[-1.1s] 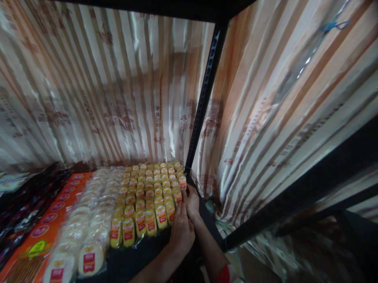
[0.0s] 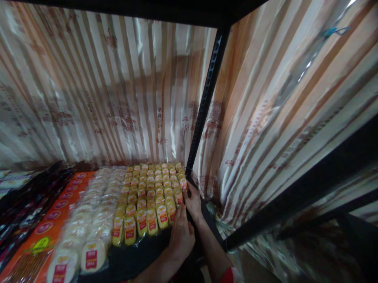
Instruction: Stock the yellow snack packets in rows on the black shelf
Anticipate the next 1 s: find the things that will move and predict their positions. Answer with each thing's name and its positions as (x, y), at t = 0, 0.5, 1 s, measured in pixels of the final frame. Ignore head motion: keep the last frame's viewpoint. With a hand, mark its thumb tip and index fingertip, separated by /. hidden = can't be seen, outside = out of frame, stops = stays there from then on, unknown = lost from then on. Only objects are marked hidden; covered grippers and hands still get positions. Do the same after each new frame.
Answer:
left hand: (188, 227)/(184, 206) (189, 229)/(184, 209) (177, 254)/(181, 231)
right hand: (185, 189)/(185, 181) (187, 190)/(189, 183) (187, 222)/(187, 213)

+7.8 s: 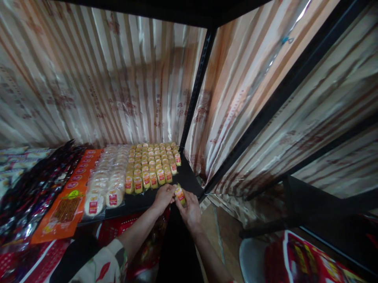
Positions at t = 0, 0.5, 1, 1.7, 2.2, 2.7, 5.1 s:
yellow snack packet with red label: (180, 196) (186, 172) (182, 163) stops
left hand: (177, 186)/(176, 193) (181, 183)/(187, 180) (178, 178)/(181, 171) (178, 178)/(178, 171) (178, 179)/(179, 172) (180, 184)/(180, 174) unknown
right hand: (178, 198)/(180, 190) (184, 172)/(188, 170) (180, 163)/(183, 162) (179, 165)/(182, 162) (180, 166)/(184, 162) (180, 168)/(186, 164) unknown

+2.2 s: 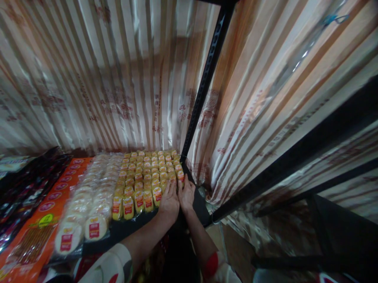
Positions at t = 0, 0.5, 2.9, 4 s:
left hand: (178, 198)/(180, 188) (180, 206)/(181, 192) unknown

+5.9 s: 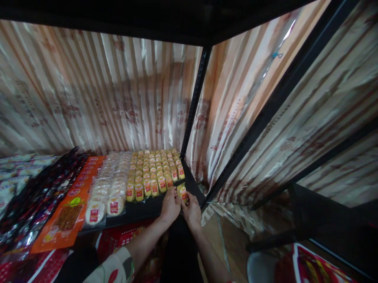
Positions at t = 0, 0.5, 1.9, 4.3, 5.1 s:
yellow snack packet with red label: (183, 193) (179, 180) (175, 177) stops
right hand: (182, 197)/(184, 192) (179, 183)/(181, 179) (179, 185)/(181, 180) (152, 230)/(149, 230) (146, 239)/(142, 236)

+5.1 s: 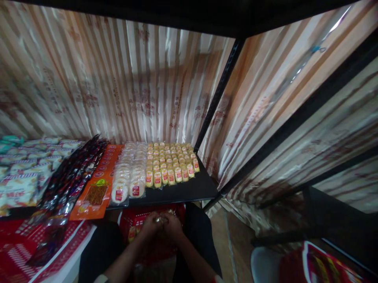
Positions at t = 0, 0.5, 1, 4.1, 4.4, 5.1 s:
yellow snack packet with red label: (161, 220) (169, 217) (186, 202) (196, 172) stops
left hand: (164, 221)/(163, 222) (169, 206)/(168, 215) (179, 200)/(183, 203) (193, 185)/(193, 176) (191, 184)/(193, 176) (202, 185)/(204, 176)
right hand: (164, 223)/(159, 220) (173, 216)/(168, 214) (191, 200)/(195, 196) (197, 171)/(197, 169) (197, 171)/(198, 168) (207, 160)/(201, 158)

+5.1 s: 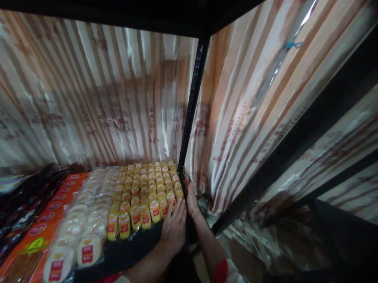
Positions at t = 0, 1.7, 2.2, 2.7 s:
left hand: (187, 222)/(188, 207) (181, 219)/(182, 204) stops
right hand: (191, 182)/(185, 178) (180, 173)/(172, 171) (181, 167)/(174, 166) (185, 172)/(181, 168)

